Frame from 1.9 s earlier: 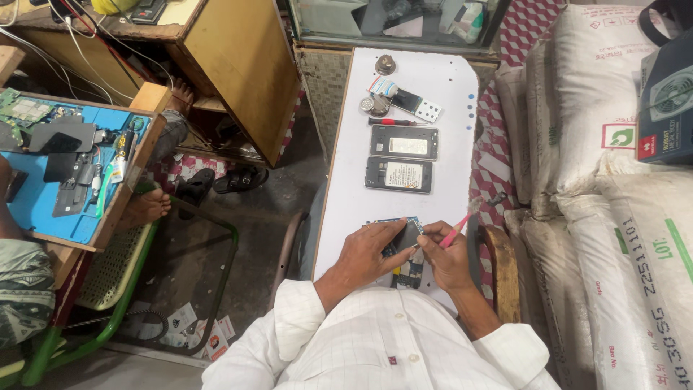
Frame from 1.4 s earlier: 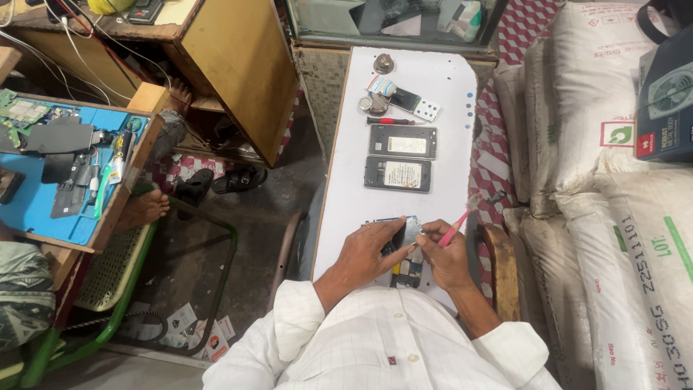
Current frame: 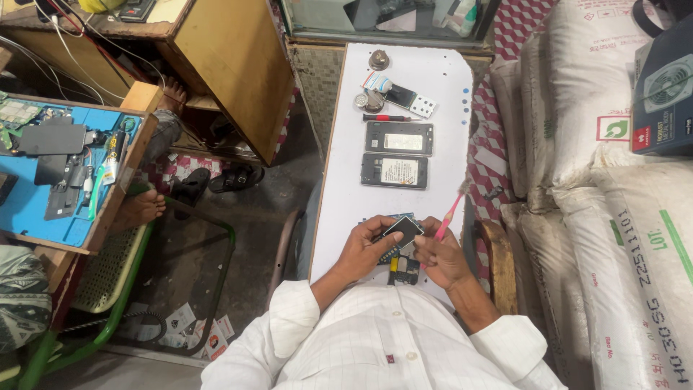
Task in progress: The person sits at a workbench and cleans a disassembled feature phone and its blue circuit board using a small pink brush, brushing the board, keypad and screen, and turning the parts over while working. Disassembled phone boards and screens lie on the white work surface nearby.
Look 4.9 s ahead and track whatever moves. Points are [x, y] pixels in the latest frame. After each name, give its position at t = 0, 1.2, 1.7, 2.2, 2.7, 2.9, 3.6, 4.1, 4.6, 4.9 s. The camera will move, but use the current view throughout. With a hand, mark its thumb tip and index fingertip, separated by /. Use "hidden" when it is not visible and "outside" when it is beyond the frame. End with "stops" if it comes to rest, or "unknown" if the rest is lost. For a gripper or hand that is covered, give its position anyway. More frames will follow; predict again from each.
pink toothbrush: [452, 211] [449, 219] [445, 217] [455, 226] [454, 234] [448, 233] [446, 220] [447, 222] stops
blue phone circuit board with screen: [396, 237] [400, 232] [400, 227] [398, 220] [398, 218] [394, 216] [401, 225] stops
left hand: [399, 237]/[402, 228] [400, 236]/[399, 223] [395, 238]/[393, 211] [389, 230]/[386, 203] [393, 227]/[386, 203] [392, 224]/[387, 205] [399, 233]/[398, 213] [402, 230]/[402, 223] [399, 230]/[398, 228] [397, 228]/[395, 226]
right hand: [421, 239]/[422, 230] [409, 236]/[413, 222] [405, 238]/[412, 214] [414, 239]/[415, 221] [411, 245]/[412, 230] [408, 244]/[407, 228] [409, 233]/[410, 227] [407, 234]/[410, 225] stops

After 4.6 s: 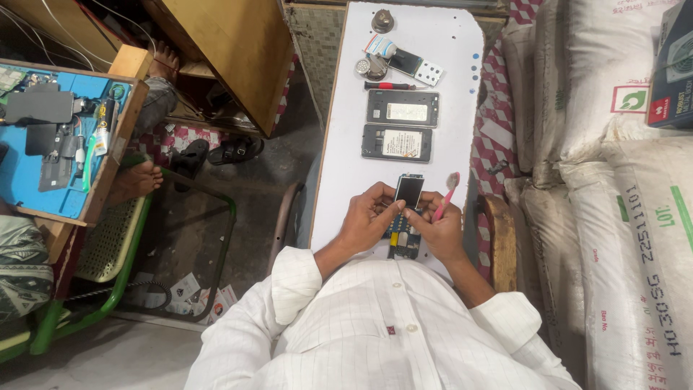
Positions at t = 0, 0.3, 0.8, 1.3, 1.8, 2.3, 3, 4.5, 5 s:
pink toothbrush: [446, 198] [446, 199] [448, 200] [437, 217] [441, 186] [430, 183] [464, 194] [452, 189] [452, 187]
blue phone circuit board with screen: [405, 205] [402, 203] [403, 199] [402, 197] [347, 163] [344, 159] [375, 184] [404, 226] [407, 225]
left hand: [401, 203]/[400, 201] [399, 201]/[397, 199] [397, 200]/[395, 180] [409, 208]/[400, 179] [327, 157]/[360, 146] [322, 149]/[362, 139] [365, 176]/[388, 174] [404, 218]/[403, 216] [409, 216]/[403, 215]
right hand: [406, 211]/[410, 197] [410, 212]/[410, 194] [411, 210]/[411, 196] [406, 216]/[410, 201] [435, 204]/[424, 184] [437, 199]/[427, 188] [433, 200]/[429, 198] [419, 205]/[417, 201] [420, 204]/[419, 200]

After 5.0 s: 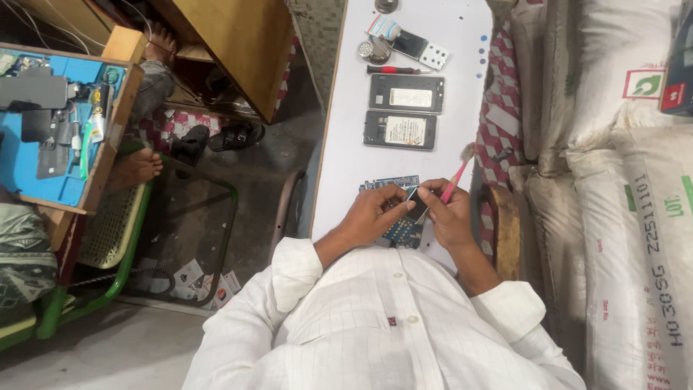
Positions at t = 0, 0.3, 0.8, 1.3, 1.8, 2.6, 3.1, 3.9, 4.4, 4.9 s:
pink toothbrush: [457, 175] [454, 173] [453, 172] [440, 176] [449, 174] [441, 178] [440, 177] [460, 185] [469, 198] [471, 214]
blue phone circuit board with screen: [409, 214] [407, 213] [407, 207] [401, 194] [409, 188] [408, 190] [407, 187] [386, 157] [412, 191] [405, 184]
left hand: [412, 205]/[406, 204] [412, 205]/[405, 204] [406, 198]/[405, 198] [397, 184]/[398, 184] [402, 194]/[403, 172] [403, 196]/[402, 173] [397, 195]/[399, 169] [379, 173]/[373, 145] [397, 198]/[404, 174] [389, 195]/[393, 168]
right hand: [424, 192]/[422, 189] [424, 192]/[421, 189] [421, 193]/[419, 187] [408, 202]/[408, 189] [417, 195]/[418, 183] [411, 197]/[412, 187] [415, 195]/[411, 183] [424, 197]/[421, 189] [429, 199]/[443, 177] [427, 205]/[435, 201]

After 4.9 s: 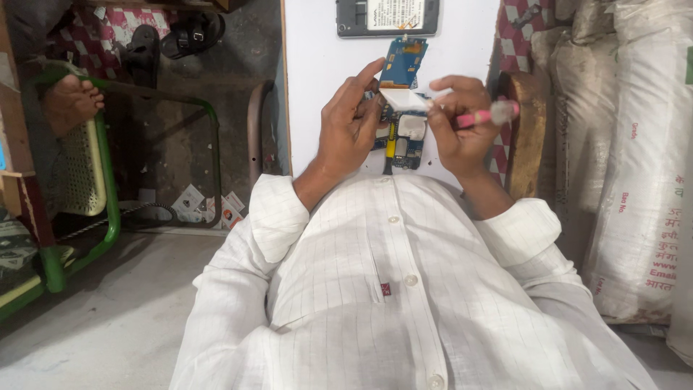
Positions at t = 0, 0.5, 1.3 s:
pink toothbrush: [485, 115] [465, 128] [484, 101]
blue phone circuit board with screen: [398, 82] [386, 75] [409, 94]
left hand: [379, 99]/[381, 60] [369, 95]/[367, 58] [390, 111]/[395, 81]
right hand: [428, 107]/[439, 101] [419, 113]/[425, 115] [422, 105]/[437, 99]

